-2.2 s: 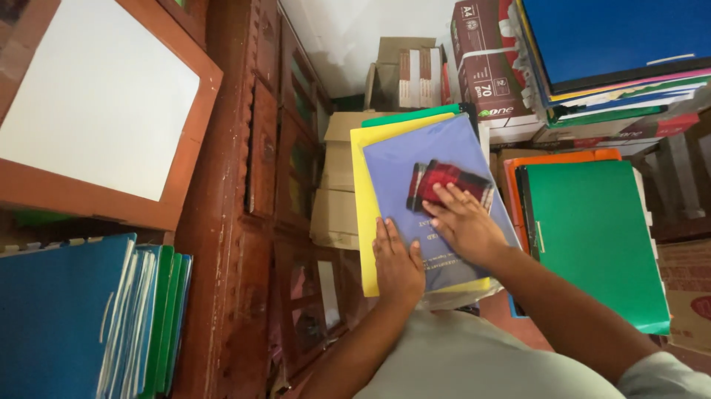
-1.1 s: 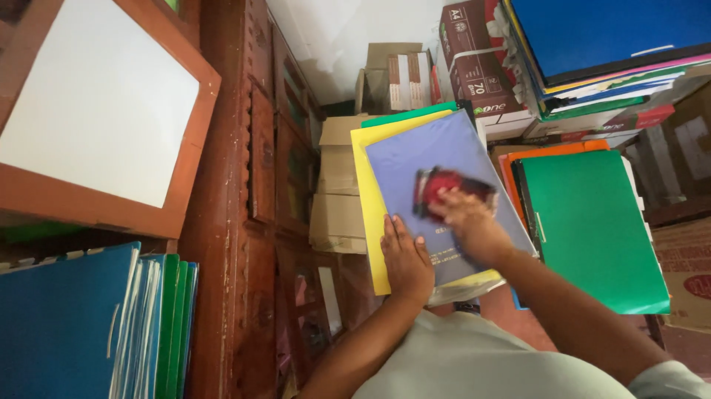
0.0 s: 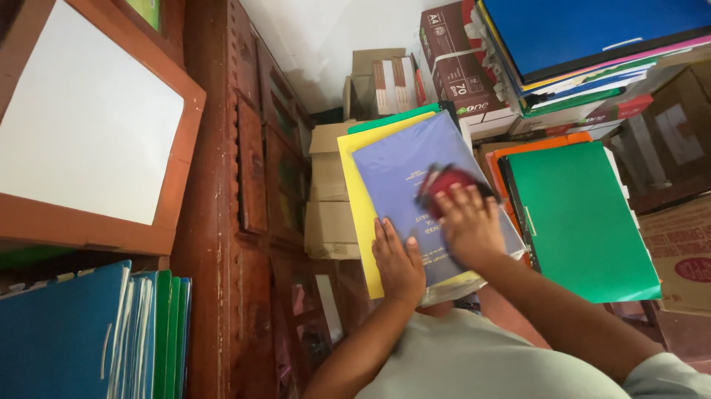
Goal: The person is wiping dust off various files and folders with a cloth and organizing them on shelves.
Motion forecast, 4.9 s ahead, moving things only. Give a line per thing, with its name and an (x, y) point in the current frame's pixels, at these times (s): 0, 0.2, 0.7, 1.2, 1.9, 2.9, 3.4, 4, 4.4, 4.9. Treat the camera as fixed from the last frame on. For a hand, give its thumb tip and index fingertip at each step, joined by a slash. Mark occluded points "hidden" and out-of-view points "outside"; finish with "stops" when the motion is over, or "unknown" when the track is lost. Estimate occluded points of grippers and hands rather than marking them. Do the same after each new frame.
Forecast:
red plaid cloth: (453, 193) (420, 209) (468, 177) (468, 195) (453, 212) (469, 210) stops
purple book with gold lettering: (433, 199) (433, 199) (433, 199) (420, 204) (414, 201) (423, 203) stops
left hand: (412, 237)/(385, 218) (411, 237)/(385, 219) (413, 239)/(375, 217) (384, 213)/(364, 223) (369, 214)/(363, 223) (355, 230)/(356, 248) (356, 232)/(370, 245) (355, 213)/(376, 232) (354, 220)/(374, 236) (352, 231)/(374, 253)
right hand: (443, 219)/(438, 194) (415, 241)/(402, 220) (463, 203)/(496, 167) (457, 214)/(473, 217) (470, 210)/(483, 216) (484, 201)/(487, 226) (492, 218)/(496, 241) (493, 220)/(481, 225) (482, 217)/(480, 230) (490, 222)/(499, 241)

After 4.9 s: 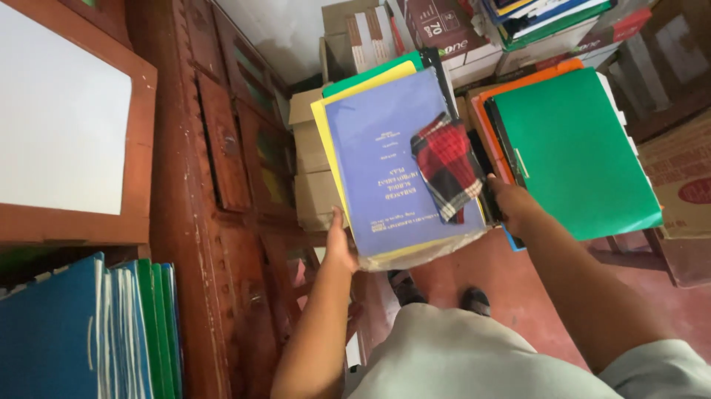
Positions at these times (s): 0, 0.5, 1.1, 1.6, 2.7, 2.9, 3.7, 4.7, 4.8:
red plaid cloth: (448, 166) (448, 166) (447, 155) (475, 171) outside outside (660, 123) (420, 190) (408, 184)
purple book with gold lettering: (400, 166) (400, 166) (397, 162) (436, 172) (589, 139) (582, 133) (565, 128) stops
yellow folder: (330, 155) (330, 155) (329, 151) (365, 160) (518, 119) (515, 111) (503, 122) stops
left hand: (331, 200)/(361, 220) (322, 189)/(328, 205) (388, 214)/(354, 202) (401, 193)/(378, 195) (592, 151)/(550, 152) (583, 148)/(546, 151) (569, 169)/(558, 151) (415, 234)/(391, 218) (412, 234)/(387, 217)
right hand: (478, 172)/(491, 191) (494, 162)/(492, 175) (461, 171)/(483, 184) (502, 187)/(500, 192) (671, 130)/(674, 143) (665, 131)/(675, 132) (610, 163)/(617, 152) (421, 222)/(401, 215) (414, 219)/(391, 210)

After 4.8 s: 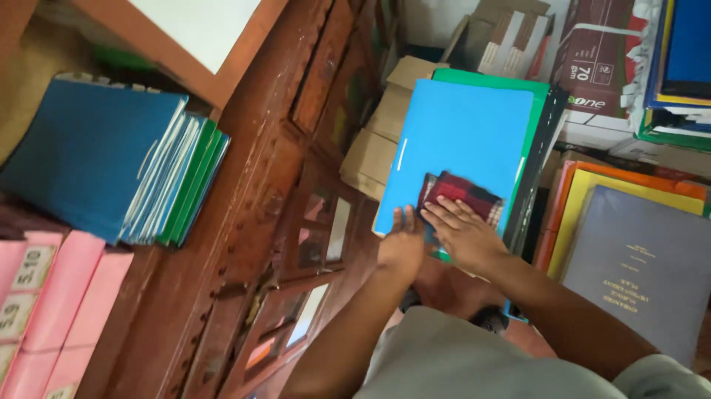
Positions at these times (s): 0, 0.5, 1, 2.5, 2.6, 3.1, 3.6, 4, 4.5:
red plaid cloth: (460, 202) (500, 107) (437, 113) (428, 161) (430, 145) (480, 82) (502, 93) (422, 165) (477, 224)
left hand: (427, 244)/(417, 216) (431, 248)/(421, 215) (427, 254)/(419, 218) (431, 232)/(434, 196) (437, 233)/(440, 197) (434, 225)/(438, 193) (434, 224)/(438, 190) (381, 186)/(379, 174) (400, 204)/(385, 189)
right hand: (439, 234)/(426, 212) (465, 123)/(466, 100) (420, 133)/(419, 130) (421, 178)/(400, 163) (422, 163)/(404, 152) (466, 98)/(461, 69) (482, 104)/(479, 79) (404, 183)/(393, 164) (455, 245)/(444, 226)

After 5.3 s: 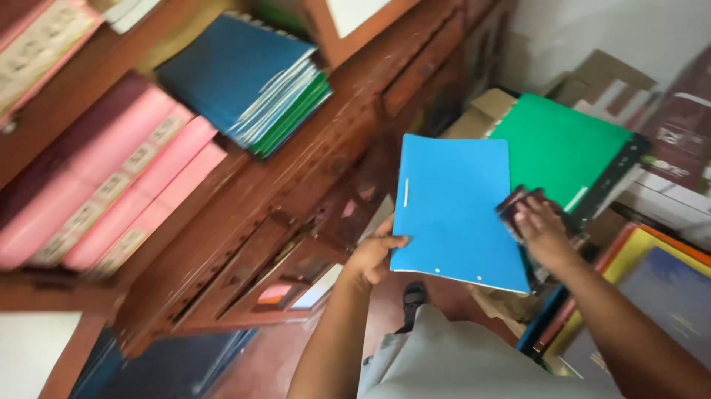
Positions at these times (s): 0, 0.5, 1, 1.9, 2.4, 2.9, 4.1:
red plaid cloth: (537, 219) (538, 194) (538, 194) hidden hidden hidden hidden
light blue folder: (455, 211) (442, 189) (340, 144) (241, 65) (227, 48) (237, 54) (235, 49)
left hand: (405, 238)/(399, 212) (387, 254)/(382, 211) (309, 225)/(293, 186) (207, 110)/(199, 113) (241, 112)/(209, 86) (247, 98)/(241, 82) (265, 114)/(229, 73)
right hand: (527, 218)/(519, 209) (524, 200)/(493, 211) (452, 155)/(438, 152) (308, 74)/(308, 55) (297, 58)/(297, 47) (296, 74)/(312, 41) (265, 75)/(262, 44)

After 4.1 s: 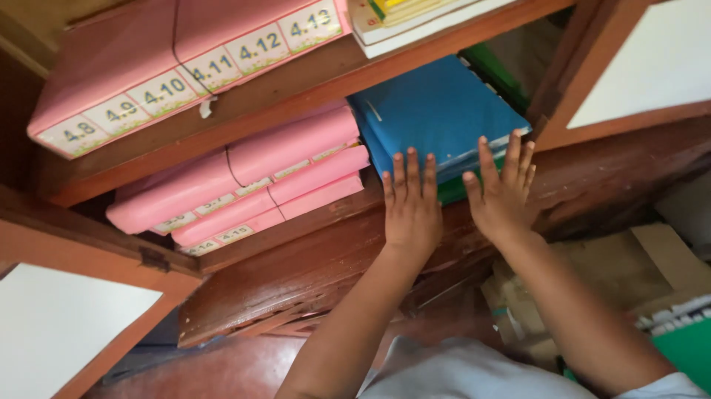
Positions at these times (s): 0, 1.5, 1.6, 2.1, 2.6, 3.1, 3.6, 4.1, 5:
light blue folder: (439, 113) (426, 125) stops
left hand: (437, 205)/(428, 157) outside outside outside outside outside/(603, 398) outside (588, 393)/(591, 374) (581, 380)/(588, 368)
right hand: (464, 173)/(481, 138) outside outside outside outside/(646, 388) outside (666, 363)/(677, 342) outside outside

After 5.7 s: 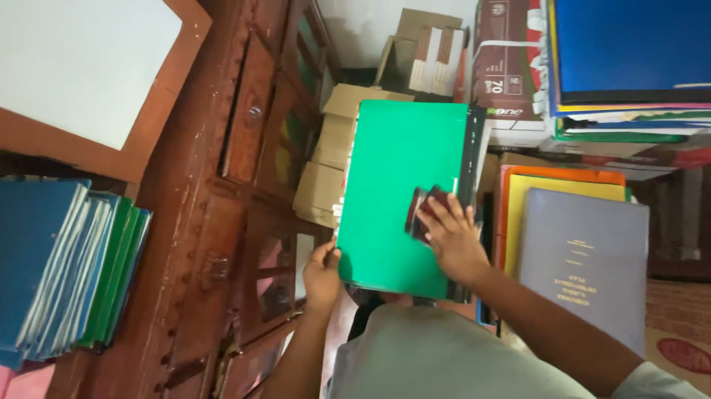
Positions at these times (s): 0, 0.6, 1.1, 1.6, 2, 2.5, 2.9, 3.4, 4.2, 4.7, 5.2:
red plaid cloth: (439, 216) (448, 280) (448, 276) (456, 273) (447, 275) (441, 256) (430, 268) (430, 268) (430, 268) hidden hidden
green folder with black spine: (407, 196) (407, 196) (403, 205) (395, 203) (385, 204) (383, 194) (384, 193) (382, 198) (393, 199) (462, 207) (566, 178)
left hand: (339, 252)/(337, 242) (338, 257)/(327, 241) (362, 278)/(364, 258) (350, 270)/(330, 244) (357, 261)/(362, 274) (345, 238)/(345, 251) (348, 246)/(348, 260) (336, 252)/(334, 260) (316, 257)/(300, 243) (354, 236)/(341, 212) (447, 206)/(421, 177)
right hand: (429, 237)/(418, 214) (448, 255)/(457, 233) (442, 256)/(452, 238) (441, 244)/(436, 244) (429, 241)/(428, 255) (456, 252)/(446, 244) (462, 214)/(467, 206) (449, 180)/(453, 184) (462, 224)/(482, 197) (543, 264)/(567, 236) (671, 246)/outside

